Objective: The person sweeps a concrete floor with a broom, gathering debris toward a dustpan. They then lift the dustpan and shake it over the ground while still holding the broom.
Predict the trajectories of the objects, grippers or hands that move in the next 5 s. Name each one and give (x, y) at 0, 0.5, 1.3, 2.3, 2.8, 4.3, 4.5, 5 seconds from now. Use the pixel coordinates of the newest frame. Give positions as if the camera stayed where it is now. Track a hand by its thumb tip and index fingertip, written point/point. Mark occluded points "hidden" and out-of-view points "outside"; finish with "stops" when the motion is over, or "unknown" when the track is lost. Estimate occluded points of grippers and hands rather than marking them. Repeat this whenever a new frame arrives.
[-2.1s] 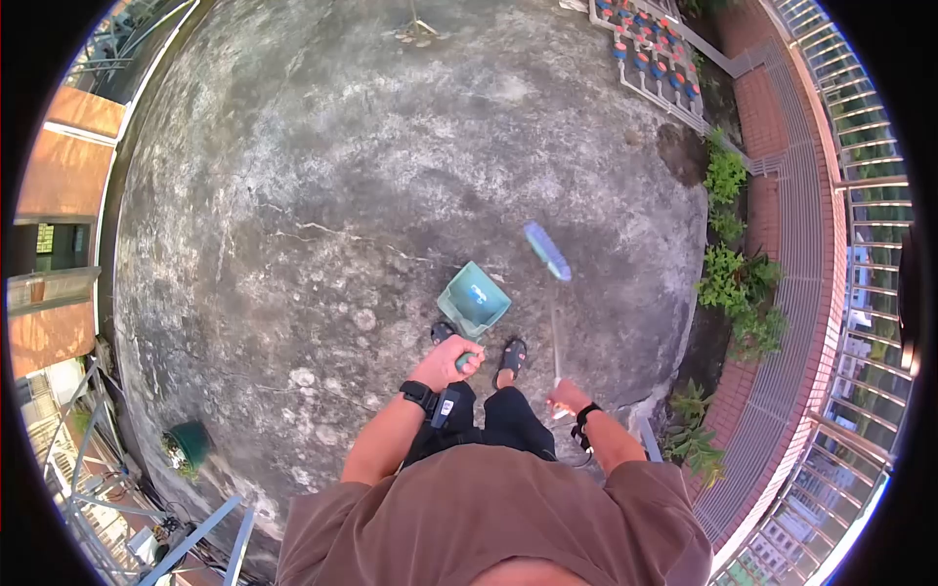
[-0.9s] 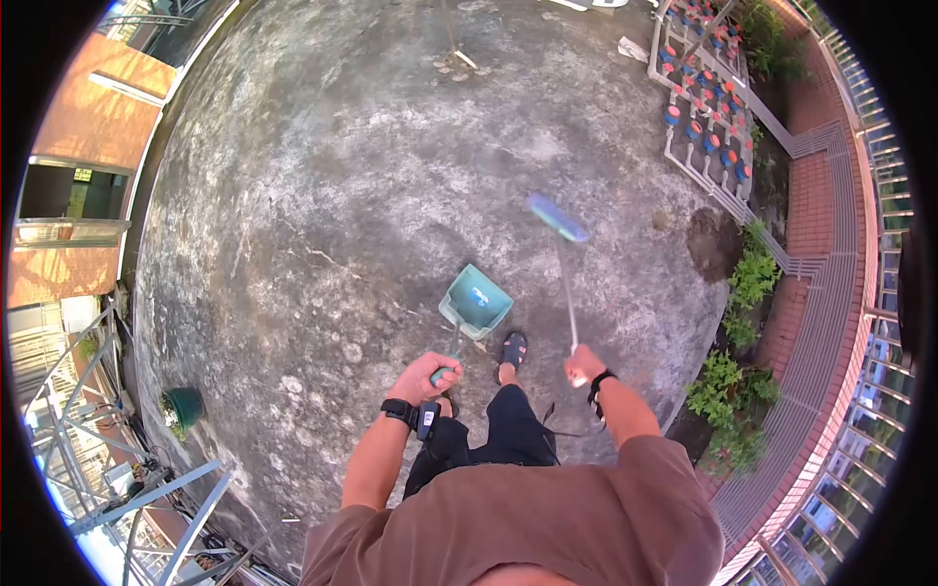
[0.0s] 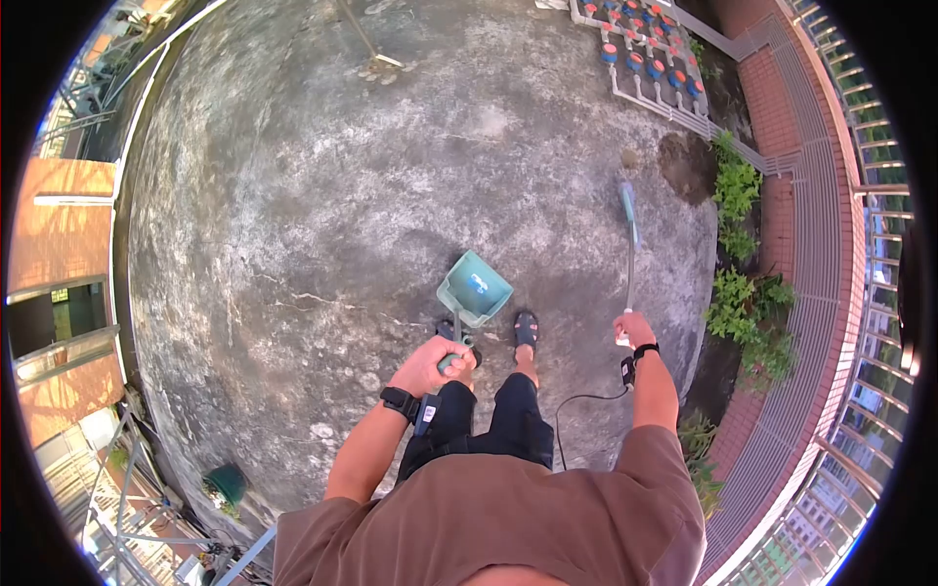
long-handled broom with blue-purple bristles: (629, 208) (482, 283) (443, 284) (384, 173) (354, 198) (237, 145) (262, 171) (249, 198)
green long-handled dustpan: (475, 289) (464, 299) (420, 311) (351, 247) (341, 262) (250, 241) stops
left hand: (466, 352)/(465, 357) (458, 338)/(457, 343) (447, 354)/(447, 360) (372, 304)/(377, 306) (366, 307)/(368, 309) (279, 269)/(282, 272) (268, 259)/(271, 260) (262, 258)/(265, 260)
right hand: (610, 333)/(609, 334) (569, 437)/(574, 434) (554, 414)/(559, 410) (528, 255)/(530, 252) (514, 230)/(518, 221) (320, 142)/(323, 140) (360, 164)/(366, 162) (347, 134)/(347, 131)

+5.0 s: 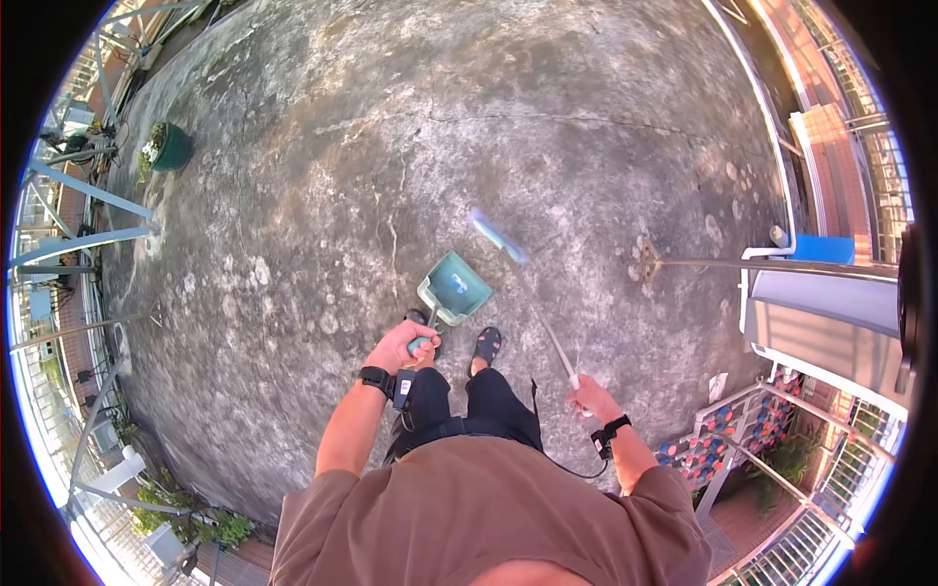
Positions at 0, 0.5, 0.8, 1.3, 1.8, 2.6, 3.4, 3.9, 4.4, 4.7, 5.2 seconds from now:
long-handled broom with blue-purple bristles: (498, 237) (444, 261) (439, 200) (476, 59) (424, 167) (405, 139) (431, 1) (367, 74) (410, 23) (348, 74) (356, 17)
green long-handled dustpan: (454, 289) (409, 267) (387, 251) (390, 159) (394, 143) (339, 146) (350, 57) (349, 51) (316, 61) (306, 64) (297, 58)
left hand: (433, 331)/(432, 339) (433, 303)/(430, 307) (400, 283)/(399, 287) (385, 212)/(386, 218) (384, 179)/(384, 183) (369, 157)/(368, 161) (343, 88)/(344, 91) (338, 72)/(338, 74) (323, 78)/(320, 81) (322, 71)/(320, 74) (303, 74)/(301, 75)
right hand: (568, 396)/(572, 393) (504, 421)/(509, 418) (510, 370)/(518, 367) (526, 154)/(528, 154) (553, 261)/(556, 259) (479, 251)/(483, 251) (473, 58)/(476, 56) (474, 107)/(474, 108) (442, 82)/(445, 81) (398, 124)/(400, 123) (408, 57)/(413, 56)

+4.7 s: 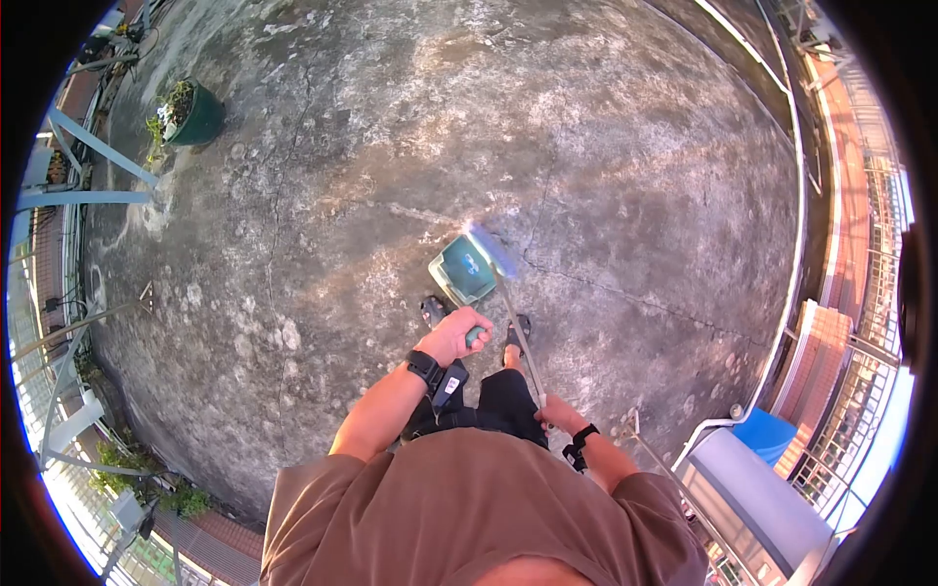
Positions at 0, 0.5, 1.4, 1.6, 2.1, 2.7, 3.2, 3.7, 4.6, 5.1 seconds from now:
long-handled broom with blue-purple bristles: (490, 251) (533, 163) (449, 241) (468, 177) (523, 32) (447, 135) (441, 41) (421, 143) (424, 147) (599, 93)
green long-handled dustpan: (463, 271) (456, 262) (425, 243) (432, 216) (465, 129) (416, 132) (388, 131) (377, 141) (383, 143) (507, 99)
left hand: (489, 323)/(485, 326) (467, 324)/(465, 328) (436, 291)/(436, 296) (439, 258)/(440, 262) (459, 182)/(466, 187) (428, 170)/(427, 174) (413, 169)/(415, 174) (407, 161)/(406, 165) (409, 171)/(410, 175) (486, 155)/(485, 161)
right hand: (537, 415)/(539, 412) (577, 325)/(581, 321) (586, 367)/(590, 357) (614, 291)/(617, 278) (580, 126)/(582, 125) (589, 246)/(591, 242) (517, 130)/(520, 130) (584, 229)/(587, 221) (577, 262)/(581, 255) (638, 223)/(641, 226)

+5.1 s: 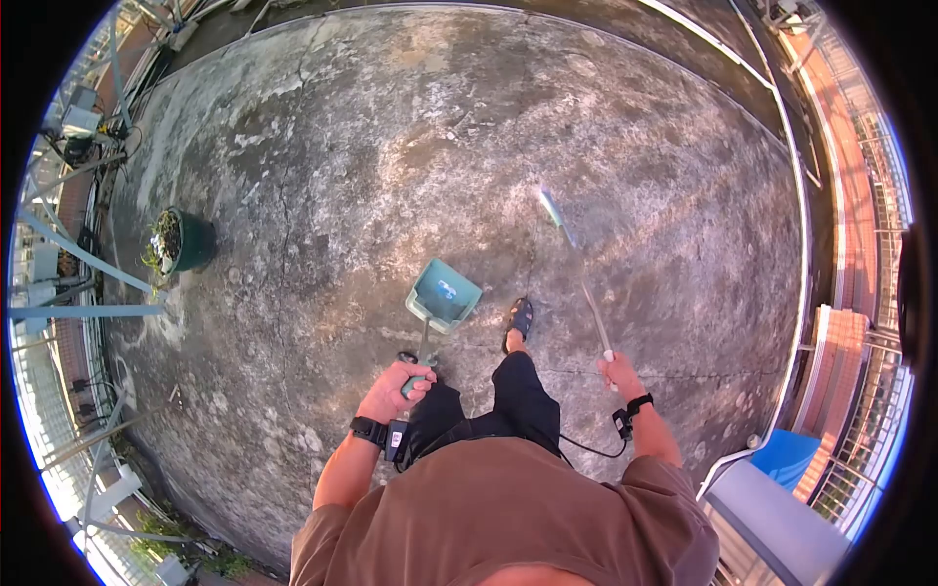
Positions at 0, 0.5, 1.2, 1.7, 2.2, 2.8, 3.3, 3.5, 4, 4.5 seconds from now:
long-handled broom with blue-purple bristles: (557, 217) (611, 194) (619, 219) (560, 240) (510, 176) (465, 198) (404, 194) (364, 136) (360, 112) (356, 201)
green long-handled dustpan: (443, 296) (535, 246) (509, 236) (503, 234) (471, 234) (419, 237) (376, 251) (357, 242) (354, 198) (342, 216)
left hand: (427, 369)/(426, 376) (504, 307)/(503, 312) (490, 291)/(488, 297) (493, 282)/(490, 285) (464, 290)/(461, 293) (439, 283)/(440, 287) (402, 274)/(402, 278) (379, 267)/(382, 272) (371, 247)/(377, 248) (367, 251)/(371, 251)
right hand: (600, 363)/(604, 364) (609, 327)/(613, 326) (629, 358)/(631, 360) (558, 388)/(561, 391) (591, 329)/(596, 326) (553, 339)/(555, 340) (543, 306)/(547, 298) (504, 209)/(508, 200) (464, 161)/(466, 160) (513, 170)/(514, 164)

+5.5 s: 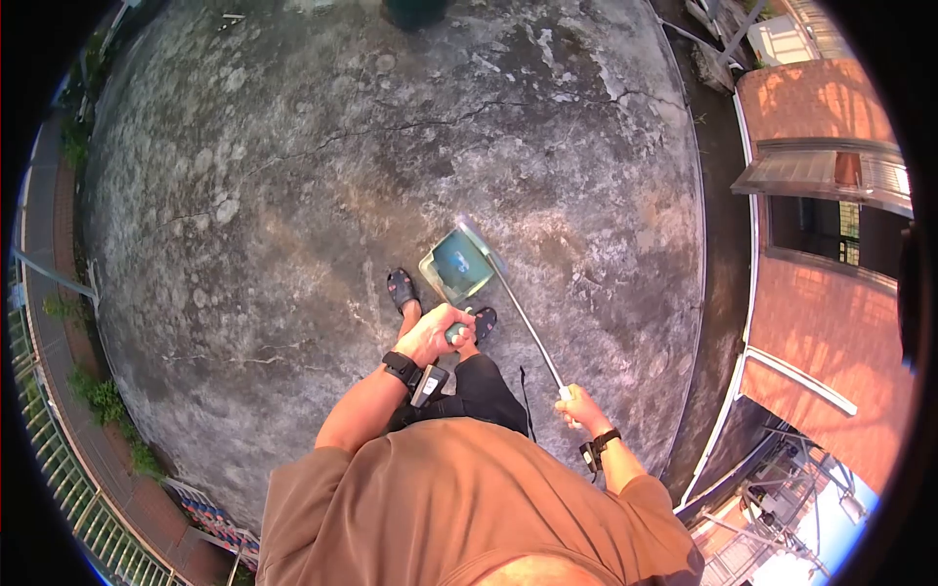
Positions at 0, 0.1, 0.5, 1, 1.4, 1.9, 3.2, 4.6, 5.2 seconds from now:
long-handled broom with blue-purple bristles: (481, 245) (496, 212) (532, 141) (426, 210) (484, 97) (449, 158) (403, 219) (325, 186) (343, 199)
green long-handled dustpan: (456, 267) (457, 266) (436, 224) (403, 212) (420, 205) (422, 204) (363, 241) (326, 213) (328, 229)
left hand: (469, 318)/(467, 321) (467, 317)/(464, 320) (442, 279)/(439, 280) (429, 260)/(425, 263) (417, 260)/(419, 265) (431, 267)/(433, 273) (406, 275)/(406, 280) (359, 265)/(364, 268) (356, 269)/(361, 271)
right hand: (558, 404)/(564, 398) (567, 376)/(573, 370) (545, 274)/(544, 273) (537, 378)/(542, 371) (559, 226)/(563, 223) (562, 286)/(563, 278) (567, 325)/(569, 316) (520, 188)/(519, 179) (508, 255)/(511, 252)

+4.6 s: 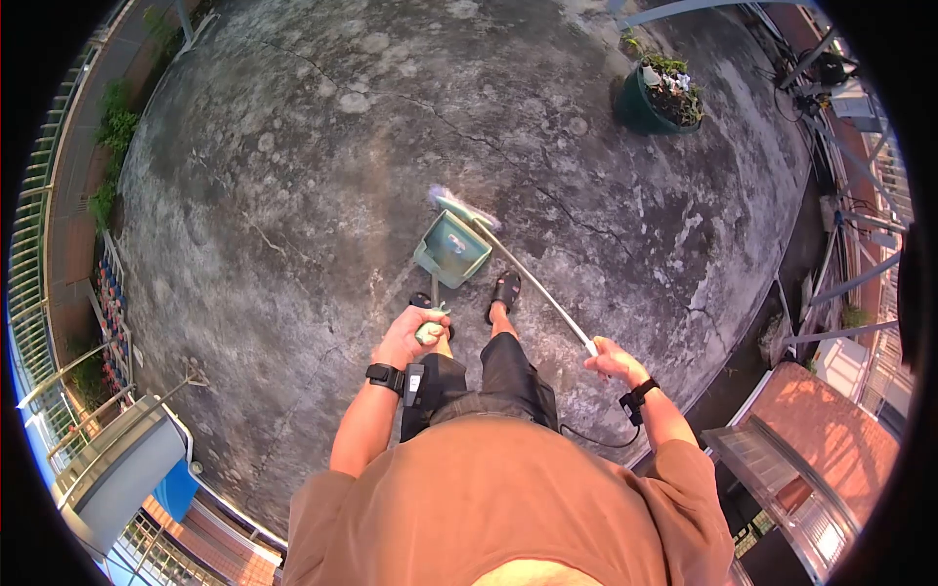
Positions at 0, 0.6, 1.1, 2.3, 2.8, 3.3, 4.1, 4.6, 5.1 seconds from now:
long-handled broom with blue-purple bristles: (465, 211) (462, 225) (493, 162) (461, 198) (455, 223) (473, 99) (416, 179) (401, 136) (427, 151)
green long-handled dustpan: (453, 249) (442, 261) (454, 262) (419, 246) (378, 250) (392, 230) (374, 225) (354, 245) (359, 236)
left hand: (441, 314)/(442, 319) (435, 312)/(436, 316) (432, 319)/(437, 320) (374, 430)/(372, 429) (370, 400)/(366, 402) (362, 303)/(371, 309) (361, 292)/(374, 294) (356, 299)/(362, 304) (357, 300)/(362, 306)
right hand: (587, 363)/(592, 356) (531, 382)/(535, 381) (581, 310)/(585, 303) (523, 370)/(531, 368) (517, 369)/(523, 371) (544, 243)/(550, 240) (529, 316)/(532, 311) (532, 259)/(542, 256) (505, 295)/(511, 292)

